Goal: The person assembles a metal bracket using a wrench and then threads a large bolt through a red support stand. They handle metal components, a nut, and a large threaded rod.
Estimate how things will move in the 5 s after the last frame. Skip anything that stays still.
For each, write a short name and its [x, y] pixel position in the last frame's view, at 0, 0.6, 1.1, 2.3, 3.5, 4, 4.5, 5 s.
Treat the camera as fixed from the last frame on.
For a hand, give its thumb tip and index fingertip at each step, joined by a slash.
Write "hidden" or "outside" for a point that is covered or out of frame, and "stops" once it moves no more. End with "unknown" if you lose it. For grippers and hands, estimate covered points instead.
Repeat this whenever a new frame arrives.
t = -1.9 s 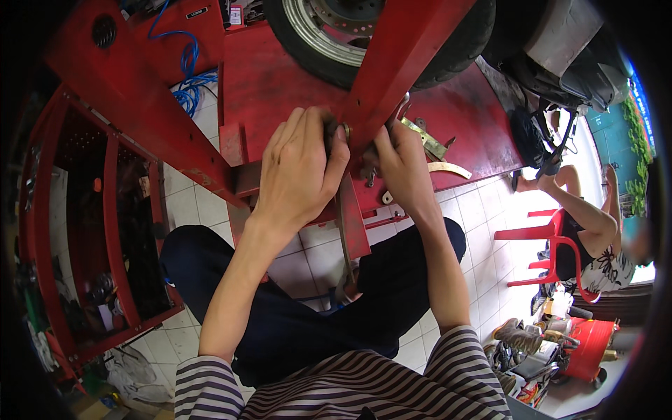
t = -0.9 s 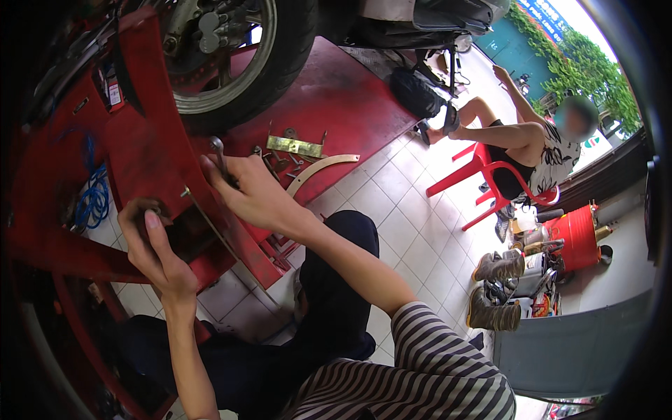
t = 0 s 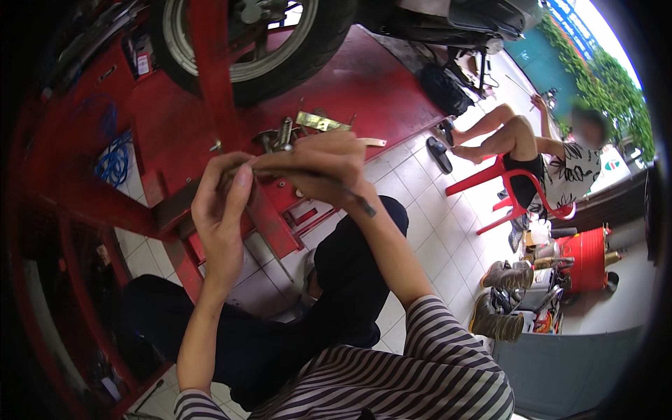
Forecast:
silver combination wrench: [349, 194] [316, 144] [314, 137] [274, 132] [351, 154] [401, 168] [385, 144] [368, 145]
curved flat metal bracket: [249, 215] [249, 215] [249, 200] [228, 247] [279, 256] [294, 220] [318, 156] [314, 161]
left hand: [240, 171]/[242, 158] [241, 189]/[221, 203] [260, 208]/[236, 196] [236, 225]/[229, 221] [314, 238]/[311, 242] [319, 230]/[304, 213] [332, 260]/[313, 250] [326, 256]/[314, 241]
right hand: [271, 166]/[261, 154] [303, 156]/[314, 147] [294, 148]/[302, 142] [245, 134]/[247, 147] [323, 177]/[325, 174] [358, 184]/[363, 170] [367, 154]/[372, 148] [354, 155]/[357, 144]

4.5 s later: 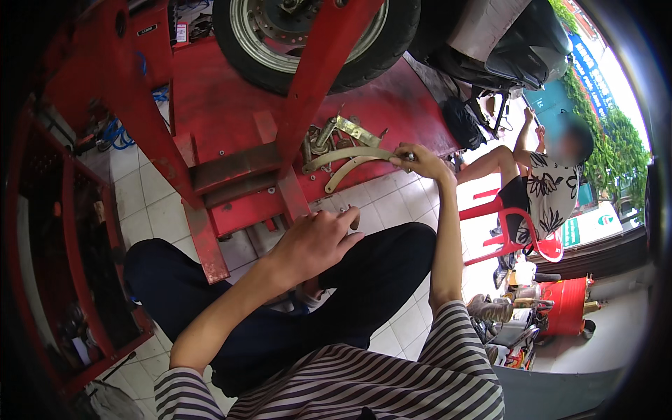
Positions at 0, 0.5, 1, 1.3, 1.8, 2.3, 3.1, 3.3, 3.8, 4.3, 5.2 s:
silver combination wrench: [407, 156] [392, 155] [410, 141] [387, 194] [377, 179] [361, 171] [356, 131] [352, 143] [355, 142] stops
large threaded bolt with flange: [326, 133] [326, 133] [326, 133] [326, 133] [326, 133] [326, 133] [326, 133] [326, 133] [326, 133] [323, 133] [369, 169]
left hand: [362, 235]/[346, 224] [355, 232]/[346, 219] [265, 240]/[253, 233] [136, 243]/[138, 256] [134, 264]/[141, 279] [149, 239]/[153, 252] [156, 229]/[160, 245] [158, 230]/[162, 242] [156, 228]/[160, 241] [153, 226]/[157, 240] [256, 230]/[241, 164]
right hand: [391, 162]/[395, 158] [379, 161]/[382, 153] [400, 125]/[395, 127] [389, 167]/[376, 168] [381, 158]/[365, 161] [354, 151]/[360, 146] [355, 149]/[350, 131] [356, 153]/[349, 132] [344, 142]/[348, 126] [320, 131]/[331, 124] [393, 165]/[371, 148]

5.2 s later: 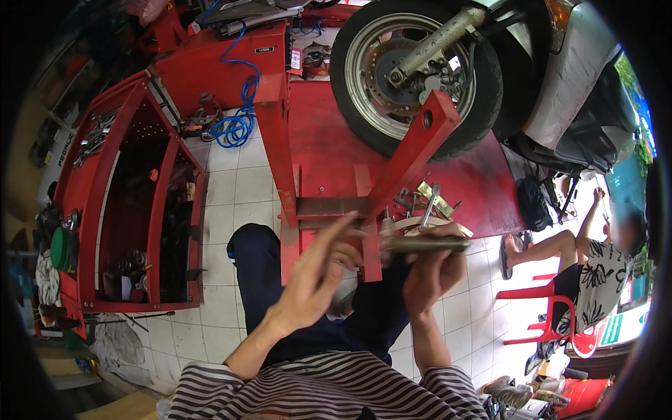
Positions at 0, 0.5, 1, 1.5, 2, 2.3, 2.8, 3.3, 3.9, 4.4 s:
large threaded bolt with flange: [422, 244] [268, 193] [219, 148] [215, 118] [219, 114] stops
left hand: [340, 262]/[339, 215] [225, 232]/[246, 183] [170, 155]/[197, 134] [174, 120]/[199, 100] [168, 106]/[206, 93] [172, 103]/[213, 101] [209, 141]/[197, 95] [214, 124]/[159, 90] [181, 112]/[204, 95] [174, 116]/[190, 86]
right hand: [441, 243]/[431, 226] [312, 160]/[319, 113] [262, 149]/[277, 117] [258, 150]/[275, 116] [262, 147]/[278, 118] [262, 145]/[279, 120] [264, 149]/[276, 118] [223, 121]/[267, 80] [229, 116]/[277, 79] [228, 118]/[275, 77]

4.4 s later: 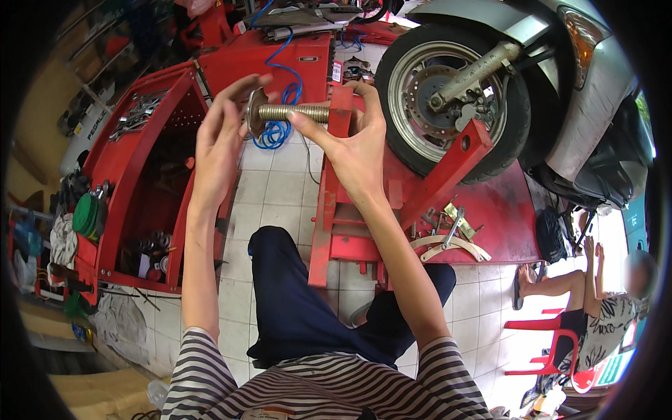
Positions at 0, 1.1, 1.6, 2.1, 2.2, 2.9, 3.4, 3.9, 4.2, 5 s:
left hand: [246, 107]/[258, 83] [253, 126]/[254, 84] [259, 130]/[262, 85] [240, 98]/[264, 90] [236, 96]/[261, 82] [259, 108]/[269, 95] [252, 105]/[277, 104] [245, 97]/[271, 94] [249, 108]/[275, 83] [248, 91]/[276, 91]
right hand: [293, 119]/[337, 90] [291, 125]/[331, 91] [289, 129]/[328, 92] [290, 122]/[328, 89] [290, 125]/[325, 91] [288, 126]/[327, 91] [313, 154]/[328, 115] stops

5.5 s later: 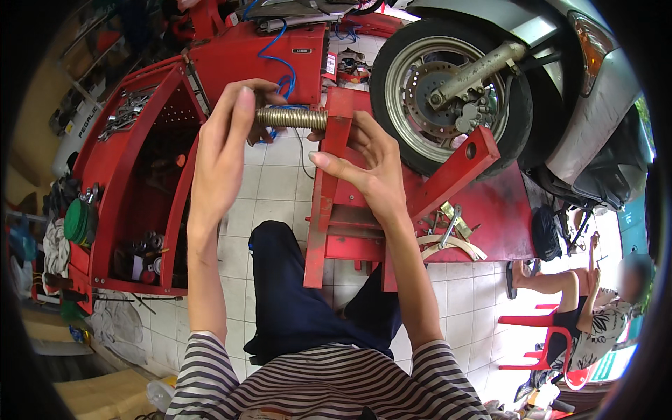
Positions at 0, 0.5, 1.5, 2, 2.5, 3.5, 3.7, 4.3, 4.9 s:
left hand: [249, 96]/[276, 101] [239, 88]/[254, 90] [236, 117]/[240, 94] [226, 134]/[224, 103] [259, 122]/[247, 78] [234, 118]/[228, 77] [254, 105]/[272, 100] [248, 116]/[265, 91] [257, 140]/[245, 86]

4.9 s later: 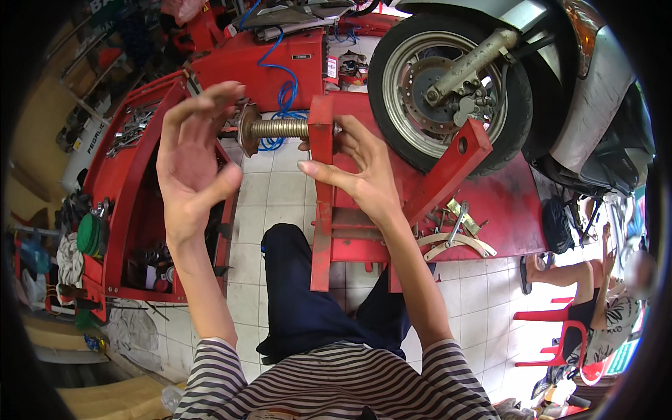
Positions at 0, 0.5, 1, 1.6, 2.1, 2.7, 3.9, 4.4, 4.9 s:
left hand: [242, 152]/[227, 102] [243, 119]/[260, 100] [237, 108]/[265, 117] [255, 145]/[249, 116] [249, 154]/[221, 103] [243, 113]/[260, 102] [242, 109]/[249, 95] [263, 126]/[259, 103] [255, 131]/[251, 105]

